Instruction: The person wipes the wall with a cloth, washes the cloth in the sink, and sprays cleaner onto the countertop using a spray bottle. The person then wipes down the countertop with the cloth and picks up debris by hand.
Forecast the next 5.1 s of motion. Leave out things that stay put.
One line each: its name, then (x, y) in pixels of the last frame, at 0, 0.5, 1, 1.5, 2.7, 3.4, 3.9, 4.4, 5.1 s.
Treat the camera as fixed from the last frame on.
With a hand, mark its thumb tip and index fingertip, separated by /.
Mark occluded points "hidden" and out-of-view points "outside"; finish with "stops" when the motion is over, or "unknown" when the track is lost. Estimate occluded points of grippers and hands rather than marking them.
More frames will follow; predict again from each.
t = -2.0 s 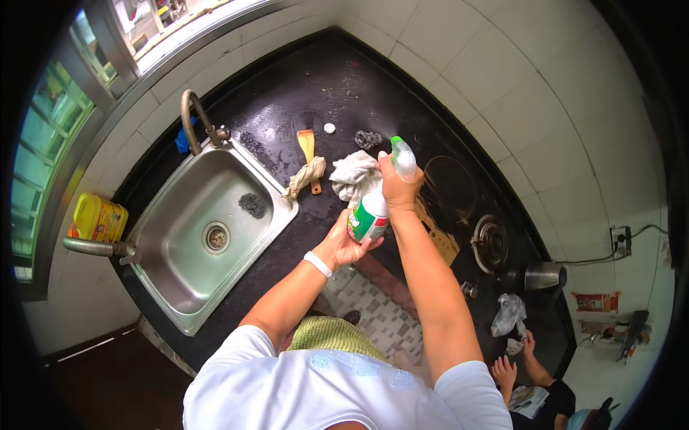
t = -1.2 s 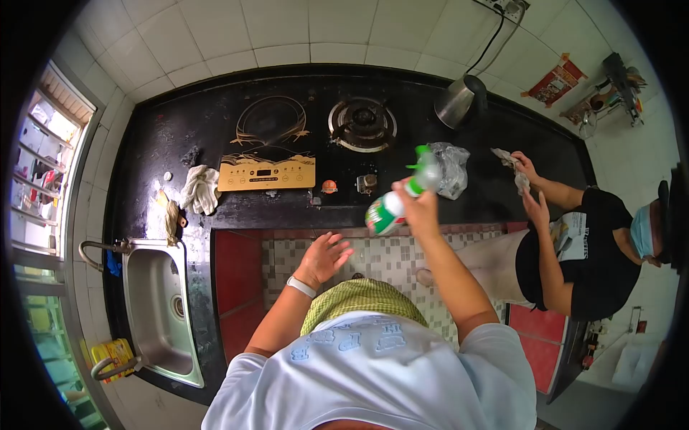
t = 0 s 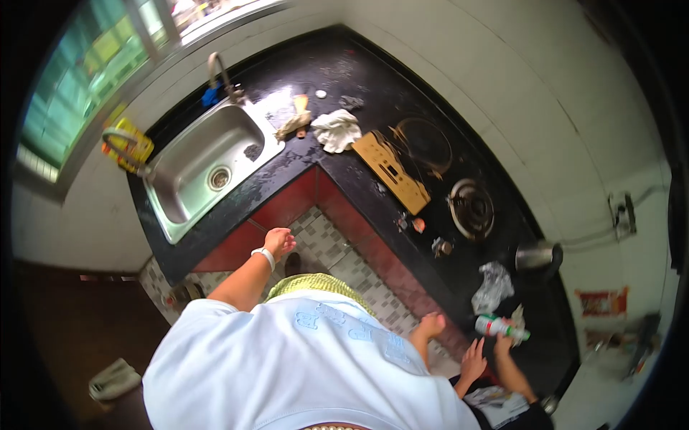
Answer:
white cleaning cloth: (336, 130) (336, 130) (336, 130) (336, 130) (336, 130) (336, 130) (334, 130) (353, 121) (363, 65)
twisted beige rag: (293, 125) (293, 125) (293, 125) (293, 125) (177, 225) (167, 256) stops
wooden spatula: (301, 113) (301, 113) (301, 113) (301, 113) (301, 113) (301, 113) (301, 113) (298, 107) (296, 136)
left hand: (288, 228)/(289, 228) (251, 216)/(254, 216) (204, 203)/(207, 201) (209, 217)/(211, 214) (166, 234)/(172, 226) (169, 262)/(167, 262) (171, 216)/(165, 213) (294, 114)/(286, 104) (285, 147)/(291, 135)
right hand: (432, 312)/(433, 311) (396, 221)/(401, 216) (330, 162)/(334, 157) (293, 125)/(295, 131) (170, 228)/(171, 221) (213, 193)/(212, 191) (324, 130)/(342, 107) (352, 107)/(352, 105) (357, 47)/(355, 46)

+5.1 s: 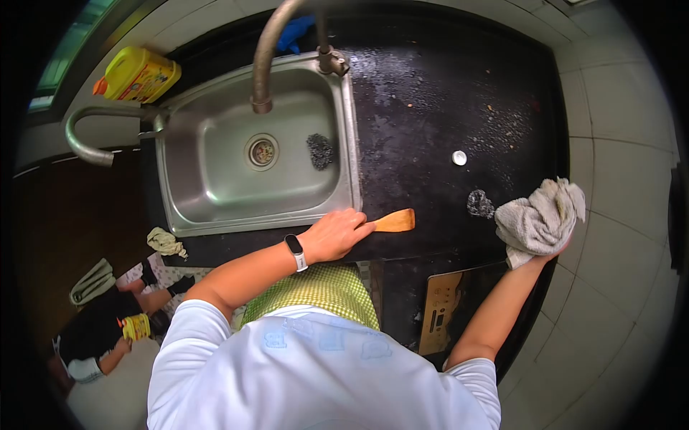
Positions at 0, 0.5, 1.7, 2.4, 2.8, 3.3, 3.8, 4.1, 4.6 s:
white cleaning cloth: (539, 220) (376, 134) (387, 160) (413, 167) (284, 227) (294, 229) (405, 185) (394, 137) (396, 121)
wooden spatula: (379, 224) (350, 227) (357, 250) (230, 237) (189, 252) (219, 245) (237, 243) stops
left hand: (353, 234)/(372, 222) (299, 209)/(301, 195) (336, 256)/(346, 240) (229, 268)/(228, 260) (200, 283)/(196, 275) (202, 272)/(200, 263) (212, 261)/(204, 248) (205, 232)/(199, 220) (241, 113)/(239, 102)
right hand: (563, 204)/(562, 185) (372, 135)/(388, 101) (377, 176)/(379, 144) (401, 181)/(417, 166) (263, 240)/(273, 226) (295, 248)/(292, 231) (423, 185)/(438, 177) (360, 131)/(373, 108) (362, 106)/(371, 85)

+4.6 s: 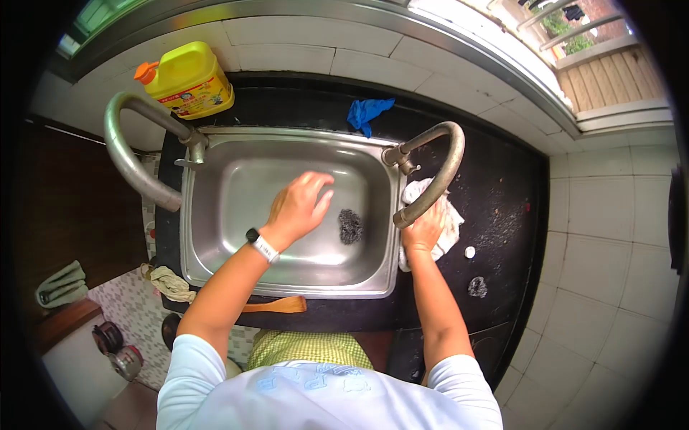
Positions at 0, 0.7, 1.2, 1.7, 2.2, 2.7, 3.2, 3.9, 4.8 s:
white cleaning cloth: (433, 219) (440, 211) (433, 248) (269, 120) (366, 131) (347, 158) (462, 175) (512, 198) (509, 169)
blue rubber glove: (367, 113) (357, 139) (246, 218) (229, 226) (248, 204) (284, 107) (298, 99) stops
left hand: (330, 193)/(330, 181) (348, 151)/(347, 144) (238, 235)/(237, 228) (218, 244)/(215, 237) (234, 219)/(233, 210) (287, 121)/(280, 108) (331, 156)/(330, 141) (354, 152)/(376, 119) (357, 152)/(368, 133)
right hand: (416, 205)/(427, 189) (425, 187)/(433, 175) (449, 221)/(446, 218) (244, 104)/(246, 95) (352, 114)/(356, 97) (346, 154)/(345, 141) (487, 164)/(483, 152) (511, 187)/(519, 183) (503, 161)/(508, 149)

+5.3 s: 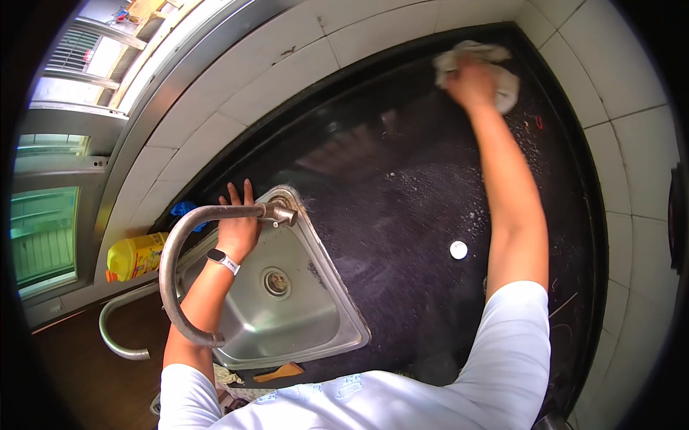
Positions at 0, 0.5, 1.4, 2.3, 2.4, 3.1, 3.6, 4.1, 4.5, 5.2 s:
white cleaning cloth: (477, 75) (479, 75) (553, 176) (476, 159) (479, 163) (420, 182) (535, 190) (432, 151) (398, 215) (413, 273)
left hand: (259, 220)/(255, 198) (258, 218)/(253, 199) (257, 220)/(252, 188) (257, 220)/(255, 192) (257, 220)/(253, 190) (258, 219)/(252, 183) (258, 217)/(250, 180) (260, 218)/(254, 181) (260, 218)/(249, 178) (411, 332)/(428, 326)
right hand: (469, 67)/(476, 52) (460, 55)/(473, 51) (560, 147)/(564, 152) (414, 143)/(422, 114) (429, 154)/(431, 126) (359, 169)/(374, 134) (506, 164)/(521, 143) (368, 124)/(387, 95) (341, 230)/(350, 196) (372, 307)/(371, 284)

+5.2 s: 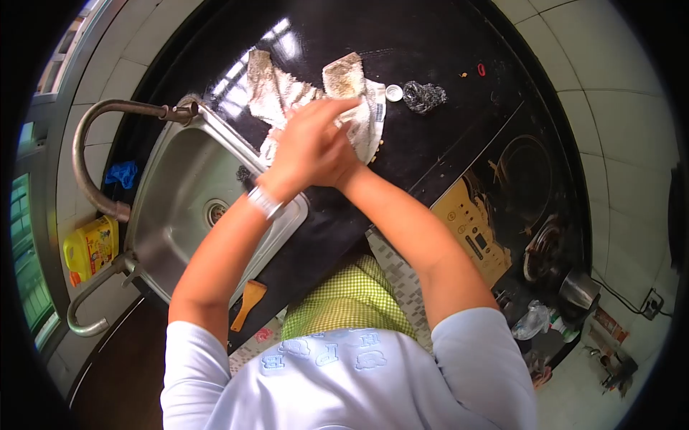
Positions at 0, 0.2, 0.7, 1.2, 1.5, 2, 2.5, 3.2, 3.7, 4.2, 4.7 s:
white cleaning cloth: (318, 105) (313, 99) (374, 80) (383, 74) (373, 64) (366, 55) (446, 38) (356, 140) (380, 101) outside outside
steel wool scrubber: (424, 97) (424, 97) (407, 39) (302, 17) (305, 4) stops
small white bottle cap: (394, 92) (404, 80) (422, 58) (489, 51) (489, 51) (373, 39) (255, 59) (242, 65) stops
left hand: (325, 135)/(333, 111) (409, 96)/(437, 82) (395, 47)/(415, 34) (315, 21)/(305, 2) (446, 30)/(455, 16) (472, 51)/(478, 49) (260, 57)/(257, 47) (295, 115)/(291, 100) (307, 84)/(303, 67) (321, 80)/(305, 57) (322, 80)/(311, 57)
right hand: (292, 158)/(282, 134) (289, 156)/(282, 129) (356, 99)/(353, 77) (354, 96)/(346, 70) (357, 92)/(348, 68) (353, 87)/(342, 65) (422, 35)/(419, 18) (328, 195)/(316, 178) (353, 140)/(352, 99) outside outside

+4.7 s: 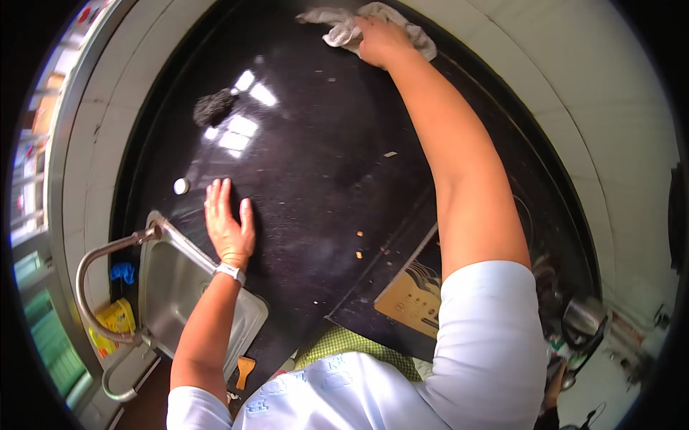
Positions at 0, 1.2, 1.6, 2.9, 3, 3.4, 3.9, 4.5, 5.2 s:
white cleaning cloth: (371, 30) (544, 172) (465, 99) (462, 109) (499, 131) (514, 149) (462, 111) (409, 84) (405, 173)
red rubber band: (435, 122) (435, 122) (435, 122) (435, 122) (435, 122) (435, 122) (435, 122) (395, 114) (363, 230)
right hand: (368, 35)/(359, 14) (544, 190)/(553, 183) (471, 113)/(481, 101) (484, 121)/(492, 115) (514, 144)/(521, 143) (517, 158)/(525, 153) (487, 104)/(492, 102) (387, 83)/(388, 67) (406, 129)/(410, 113)

